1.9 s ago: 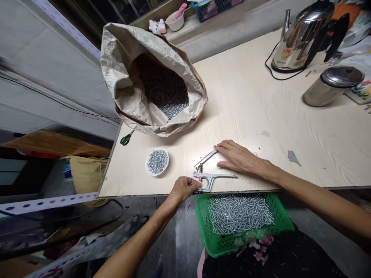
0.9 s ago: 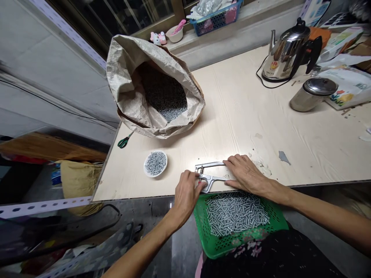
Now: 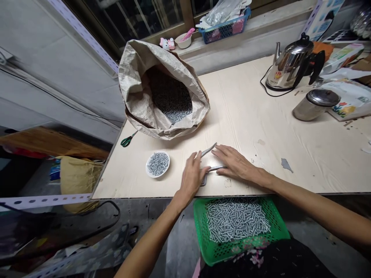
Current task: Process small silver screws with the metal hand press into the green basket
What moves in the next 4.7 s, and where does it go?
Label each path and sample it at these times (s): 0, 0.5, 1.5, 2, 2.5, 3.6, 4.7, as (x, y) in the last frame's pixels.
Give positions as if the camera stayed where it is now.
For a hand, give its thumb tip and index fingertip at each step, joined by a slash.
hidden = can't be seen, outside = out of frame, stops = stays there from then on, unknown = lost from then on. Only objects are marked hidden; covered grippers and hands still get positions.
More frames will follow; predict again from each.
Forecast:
metal hand press pliers: (210, 167) (201, 169) (201, 171) (201, 170) (201, 169) (202, 173) (203, 174)
small silver screw: hidden hidden hidden hidden (193, 176) (197, 185) (200, 187)
left hand: (206, 164)/(202, 153) (197, 178)/(192, 183) (150, 159)/(154, 161) (149, 158)/(152, 159) (194, 174)/(193, 177) (199, 183)/(196, 190) (203, 186)/(194, 194)
right hand: (217, 169)/(211, 155) (216, 168)/(214, 168) (216, 167)/(213, 168) (216, 167)/(214, 168) (217, 165)/(217, 167) (217, 167)/(219, 170) (203, 147)/(204, 151)

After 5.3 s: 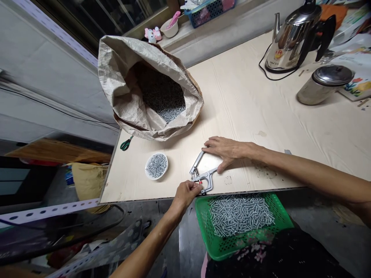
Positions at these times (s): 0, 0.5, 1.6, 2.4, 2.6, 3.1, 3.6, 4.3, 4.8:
metal hand press pliers: (205, 173) (206, 173) (213, 167) (201, 171) stops
left hand: (205, 185)/(198, 193) (204, 183)/(200, 191) (217, 169)/(216, 166) (194, 179)/(191, 187) (184, 186)/(187, 190) (142, 172)/(146, 171) (152, 171)/(155, 167) (191, 181)/(191, 183) (195, 182)/(195, 185)
right hand: (217, 172)/(203, 152) (219, 171)/(214, 160) (220, 166)/(221, 163) (215, 169)/(218, 171) stops

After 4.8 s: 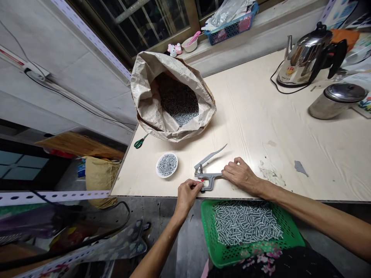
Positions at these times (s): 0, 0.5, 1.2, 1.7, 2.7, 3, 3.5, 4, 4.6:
metal hand press pliers: (209, 175) (211, 178) (211, 177) (212, 178) (220, 171) (219, 172) (206, 178) stops
left hand: (203, 183)/(202, 186) (207, 188)/(201, 196) (206, 188)/(202, 194) (207, 187)/(203, 194) (227, 179)/(227, 172) (225, 173)/(223, 172) (232, 189)/(233, 180) (196, 181)/(196, 178) (193, 185)/(195, 188)
right hand: (224, 172)/(226, 175) (222, 176)/(224, 176) (219, 169)/(214, 154) (227, 182)/(216, 164) (231, 179)/(228, 173) (226, 171)/(226, 171) (222, 152)/(222, 154) stops

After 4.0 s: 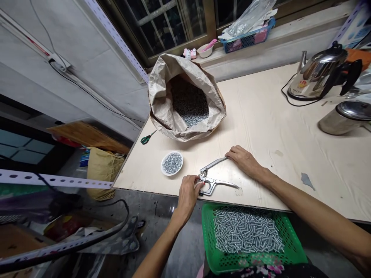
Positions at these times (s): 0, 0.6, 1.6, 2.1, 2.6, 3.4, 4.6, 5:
left hand: (200, 182)/(200, 179) (196, 186)/(198, 188) (167, 168)/(168, 171) (187, 182)/(190, 186) (190, 180)/(193, 184) (205, 185)/(200, 189) (208, 190)/(198, 195) (208, 191)/(201, 196)
right hand: (230, 156)/(226, 158) (230, 156)/(226, 159) (228, 157)/(225, 158) (228, 156)/(225, 158) (228, 155)/(226, 158) (231, 154)/(228, 158) (233, 187)/(226, 159) (236, 188)/(228, 166)

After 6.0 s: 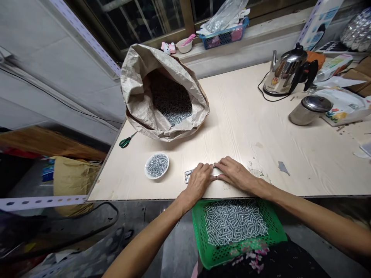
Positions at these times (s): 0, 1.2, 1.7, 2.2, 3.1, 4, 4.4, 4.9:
metal hand press pliers: (209, 171) (200, 167) (200, 166) (200, 167) (201, 165) (201, 167) (203, 175) (204, 177)
small silver screw: hidden hidden hidden hidden (193, 175) (194, 178) (198, 188) (198, 189)
left hand: (216, 176)/(213, 170) (156, 165)/(159, 164) (151, 163)/(155, 159) (175, 183)/(179, 183) (195, 173)/(191, 177) (199, 179)/(191, 181) (202, 188)/(195, 192) (203, 190)/(196, 193)
right hand: (217, 176)/(215, 169) (213, 166)/(214, 168) (213, 166)/(214, 168) (213, 165)/(214, 167) (212, 164)/(214, 166) (213, 164)/(214, 167) (211, 174)/(213, 174) (213, 176)/(213, 177)

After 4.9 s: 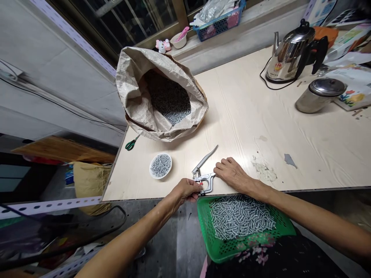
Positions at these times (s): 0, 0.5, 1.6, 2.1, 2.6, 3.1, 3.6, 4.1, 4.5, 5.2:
metal hand press pliers: (207, 175) (208, 174) (214, 170) (200, 172) stops
small silver screw: hidden hidden hidden hidden hidden hidden hidden hidden (190, 175) (196, 183)
left hand: (206, 187)/(200, 191) (208, 187)/(201, 190) (217, 173)/(215, 170) (222, 182)/(224, 177) (194, 176)/(191, 178) (199, 183)/(201, 184) (159, 162)/(159, 165) (155, 164)/(157, 165) (190, 175)/(189, 177) (199, 183)/(192, 186)
right hand: (216, 173)/(217, 174) (223, 179)/(212, 154) (223, 169)/(224, 170) (220, 153)/(220, 154) (220, 149)/(218, 151) (219, 148)/(217, 151) (219, 148)/(216, 150) (218, 148)/(215, 150) (210, 173)/(211, 173) (212, 168)/(214, 172)

